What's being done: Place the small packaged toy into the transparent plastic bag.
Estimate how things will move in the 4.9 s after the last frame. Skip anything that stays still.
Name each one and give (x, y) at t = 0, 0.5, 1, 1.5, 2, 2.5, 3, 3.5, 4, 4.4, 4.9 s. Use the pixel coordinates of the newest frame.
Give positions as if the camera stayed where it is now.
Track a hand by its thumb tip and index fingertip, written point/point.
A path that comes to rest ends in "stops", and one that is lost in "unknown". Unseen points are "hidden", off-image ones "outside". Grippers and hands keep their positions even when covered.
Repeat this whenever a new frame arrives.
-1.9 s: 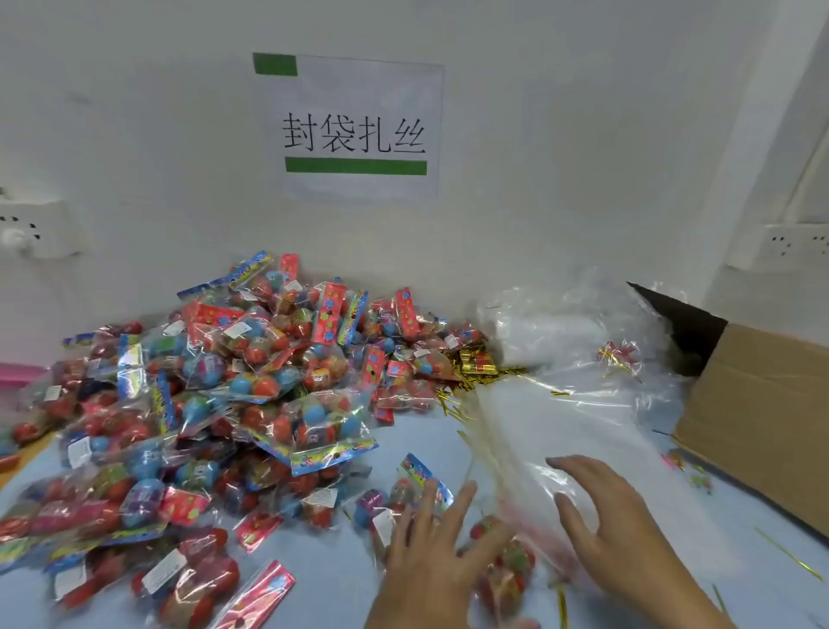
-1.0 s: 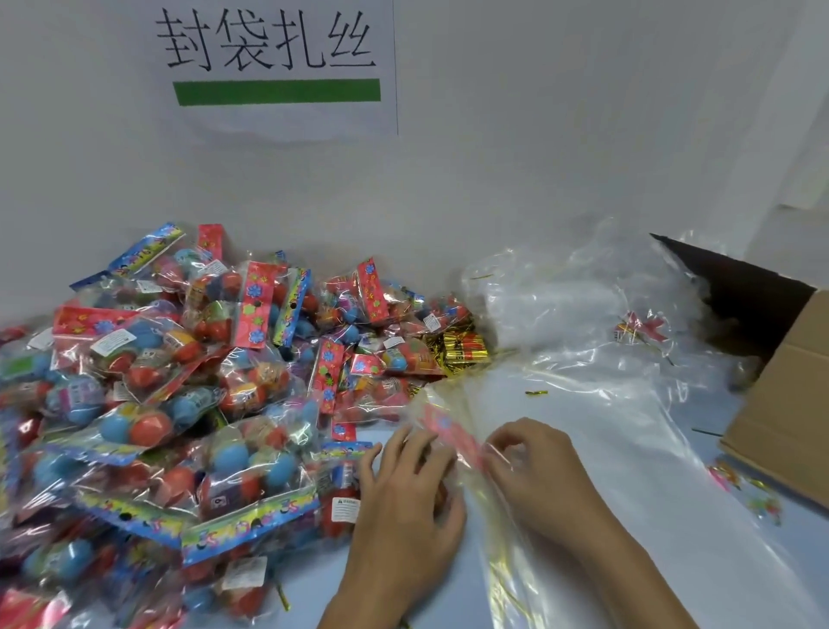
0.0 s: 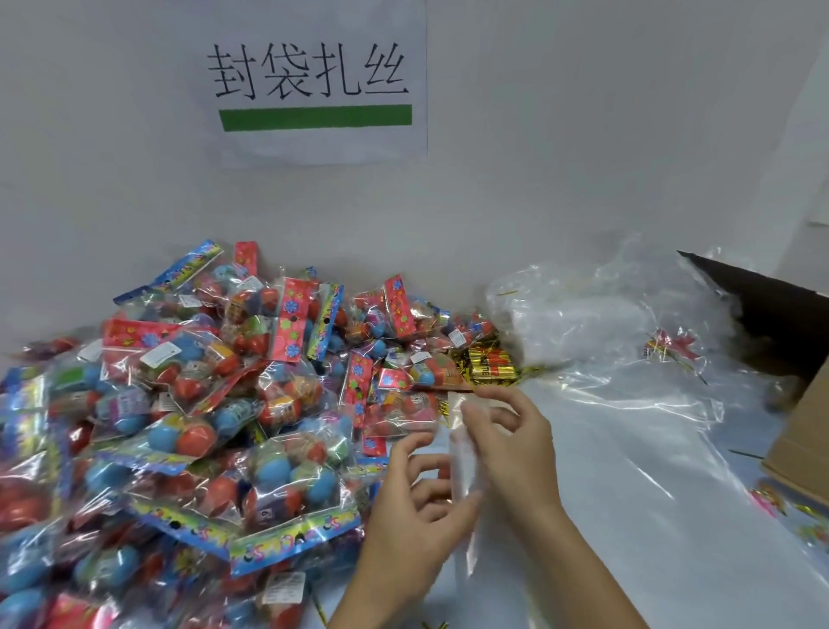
transparent plastic bag: (492, 499) (431, 476) (425, 493) (434, 490) (437, 487) (431, 499) (456, 443) (403, 411) (389, 412) (386, 416) (388, 434)
left hand: (493, 498)/(446, 437) (407, 459)/(415, 447) (407, 451)/(418, 461) (413, 446)/(415, 466) (418, 448)/(417, 463) (405, 442)/(424, 444) (443, 459)/(446, 477) (308, 386)/(332, 374) (267, 385)/(288, 373) (267, 391)/(290, 380) (256, 395)/(276, 384)
right hand: (464, 399)/(473, 391) (456, 418)/(472, 388) (422, 456)/(424, 399) (433, 444)/(426, 403) (437, 440)/(431, 402) (424, 449)/(417, 455) (477, 398)/(462, 393) (467, 422)/(525, 386) (464, 433)/(467, 417) (459, 467)/(453, 471) (566, 403)/(564, 379)

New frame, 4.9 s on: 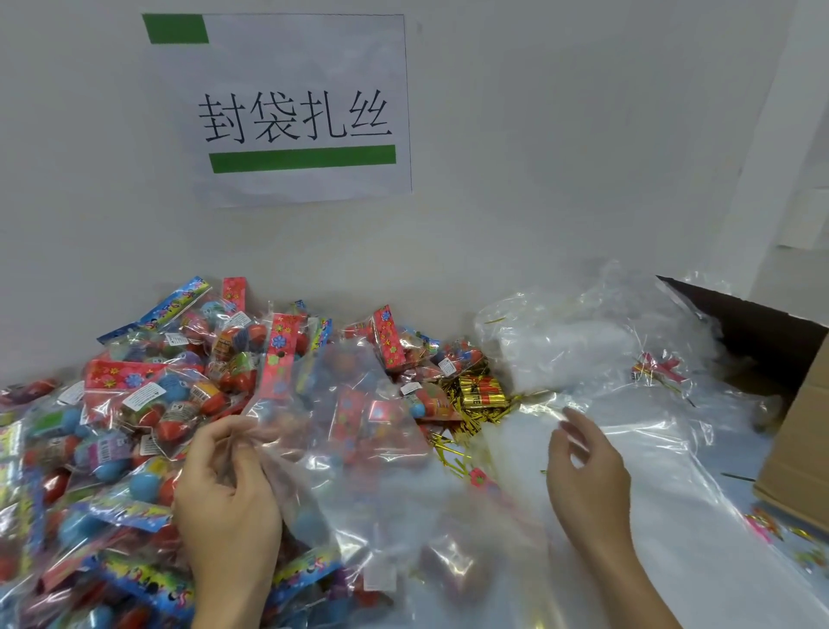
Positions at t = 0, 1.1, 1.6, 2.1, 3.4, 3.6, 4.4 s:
transparent plastic bag: (376, 473) (353, 391) (370, 354) (443, 356) (386, 353) (390, 353) (398, 372)
left hand: (241, 435)/(262, 424) (248, 390)/(247, 356) (287, 325)/(264, 302) (458, 359)/(428, 337) (395, 359)/(388, 393) (396, 362)/(388, 401) (383, 372)/(341, 350)
right hand: (557, 432)/(554, 406) (400, 504)/(390, 398) (422, 373)/(413, 380) (466, 354)/(460, 350) (394, 368)/(375, 380) (386, 388)/(373, 381) (467, 351)/(460, 348)

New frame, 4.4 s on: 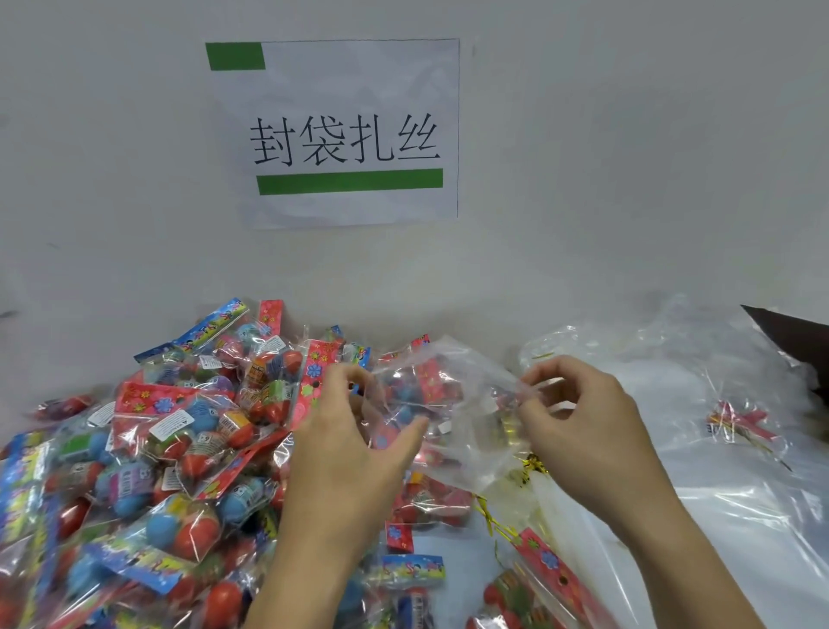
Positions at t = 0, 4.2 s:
transparent plastic bag: (447, 415) (415, 432)
left hand: (430, 413)/(385, 386) (430, 432)/(429, 476)
right hand: (524, 393)/(519, 390) (475, 426)/(477, 419)

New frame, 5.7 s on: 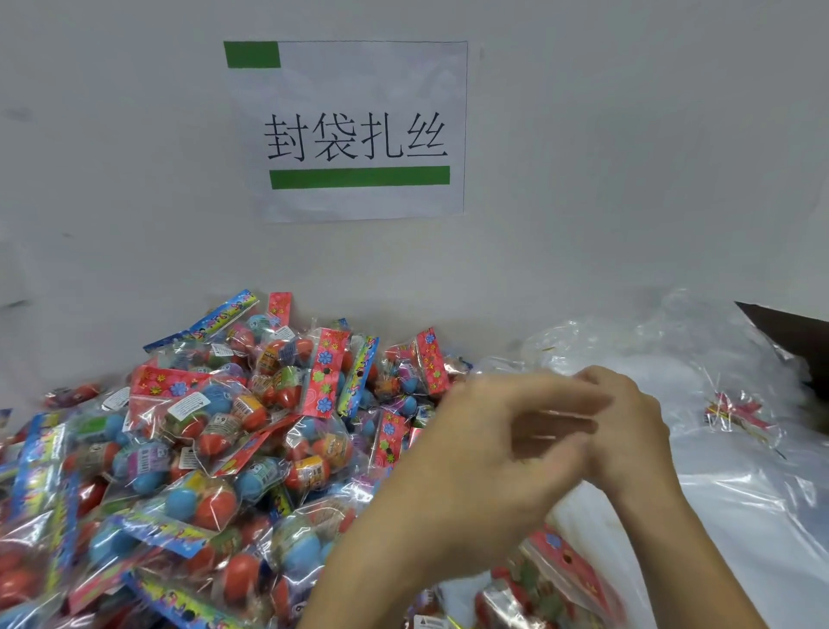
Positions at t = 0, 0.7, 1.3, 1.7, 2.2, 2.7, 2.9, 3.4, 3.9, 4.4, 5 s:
transparent plastic bag: (505, 383) (426, 431) (415, 429) (411, 423) (402, 419) (549, 474) (567, 501) stops
toy egg packet with red header: (538, 584) (538, 584) (538, 584) (532, 589) (552, 478) (533, 358) (515, 404) (533, 436) (556, 402) (534, 415) (515, 413)
toy egg packet with red header: (435, 491) (435, 491) (435, 491) (435, 491) (435, 491) (435, 491) (435, 491) (452, 481) (450, 424) (485, 408) (477, 395)
left hand: (574, 435)/(608, 400) (345, 406)/(354, 407) (356, 425)/(377, 382) (341, 411)/(367, 381) (334, 387)/(352, 376) (553, 492)/(564, 438) (429, 423)/(464, 421) (423, 500)/(443, 460) (404, 416)/(422, 437) (413, 393)/(443, 389) (441, 382)/(414, 341)
right hand: (562, 410)/(562, 403) (452, 413)/(486, 382) (502, 458)/(501, 446) (540, 573)/(542, 533) (569, 442)/(564, 450) (565, 357)/(559, 363) (542, 392)/(533, 397) (560, 413)/(550, 420) (572, 379)/(567, 390) (542, 390)/(524, 395) (511, 378)/(490, 369)

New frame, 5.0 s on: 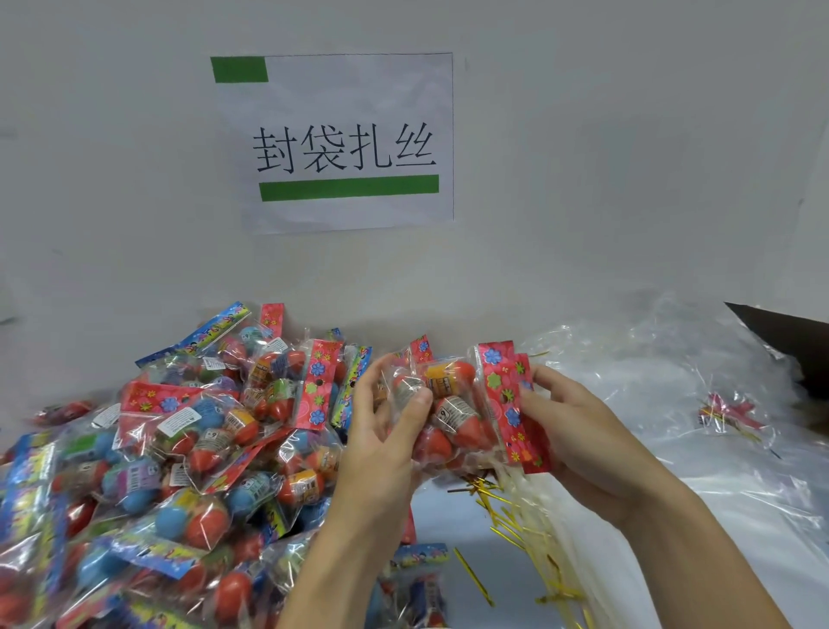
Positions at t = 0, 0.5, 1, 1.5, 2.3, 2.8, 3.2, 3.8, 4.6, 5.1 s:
transparent plastic bag: (551, 519) (551, 519) (551, 519) (551, 519) (574, 465) (517, 447) (495, 447) (478, 436) (528, 377) (505, 379)
toy egg packet with red header: (499, 425) (481, 437) (496, 428) (557, 394) (663, 452) (590, 509) (557, 442) (504, 438) (553, 372) (523, 373)
toy egg packet with red header: (460, 409) (454, 408) (480, 397) (570, 351) (716, 379) (576, 459) (555, 400) (501, 400) (559, 346) (539, 336)
left hand: (432, 392)/(405, 351) (438, 404)/(404, 351) (458, 393)/(430, 359) (465, 387)/(437, 363) (491, 431)/(496, 446) (465, 443)/(465, 457) (446, 450)/(444, 451) (450, 435)/(458, 452) (532, 431)/(535, 427) (427, 385)/(435, 397)
right hand: (503, 385)/(482, 377) (460, 405)/(456, 387) (478, 385)/(477, 372) (550, 368)/(537, 348) (649, 434)/(608, 370) (556, 493)/(551, 444) (541, 416)/(559, 397) (474, 428)/(479, 407) (517, 361)/(513, 362) (500, 361)/(481, 339)

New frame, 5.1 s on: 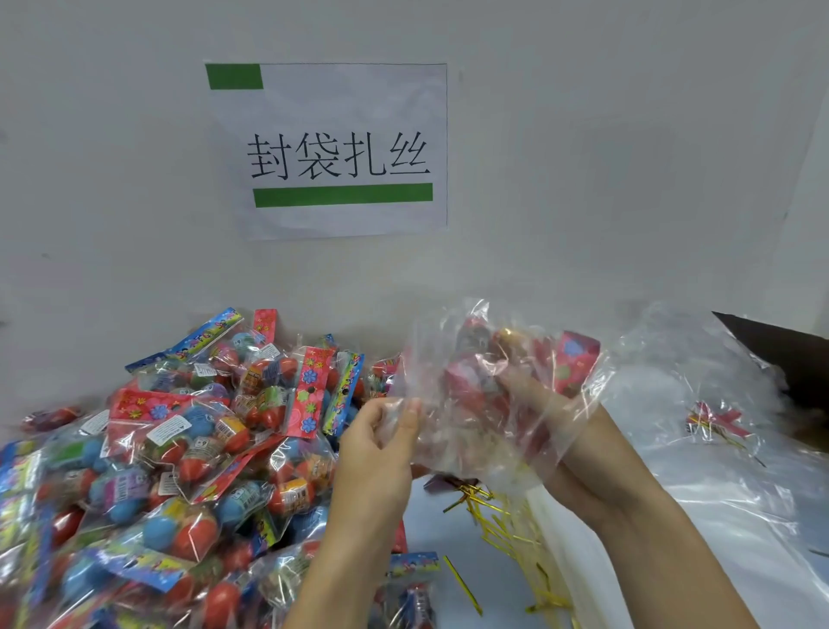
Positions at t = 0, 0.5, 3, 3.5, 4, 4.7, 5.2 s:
transparent plastic bag: (492, 396) (472, 398) (506, 392) (533, 381) (516, 418) (500, 480) (495, 458)
toy egg packet with red header: (512, 386) (504, 391) hidden hidden (534, 390) (495, 525) (488, 508)
toy egg packet with red header: (525, 357) (527, 363) hidden hidden (543, 369) (501, 505) (497, 470)
left hand: (418, 395)/(426, 407) (367, 382)/(385, 393) (491, 414)/(484, 430) (491, 401)/(492, 423) (490, 428)/(483, 487) (487, 447)/(482, 466) (429, 398)/(441, 425)
right hand: (491, 373)/(472, 350) (503, 379)/(495, 360) unknown

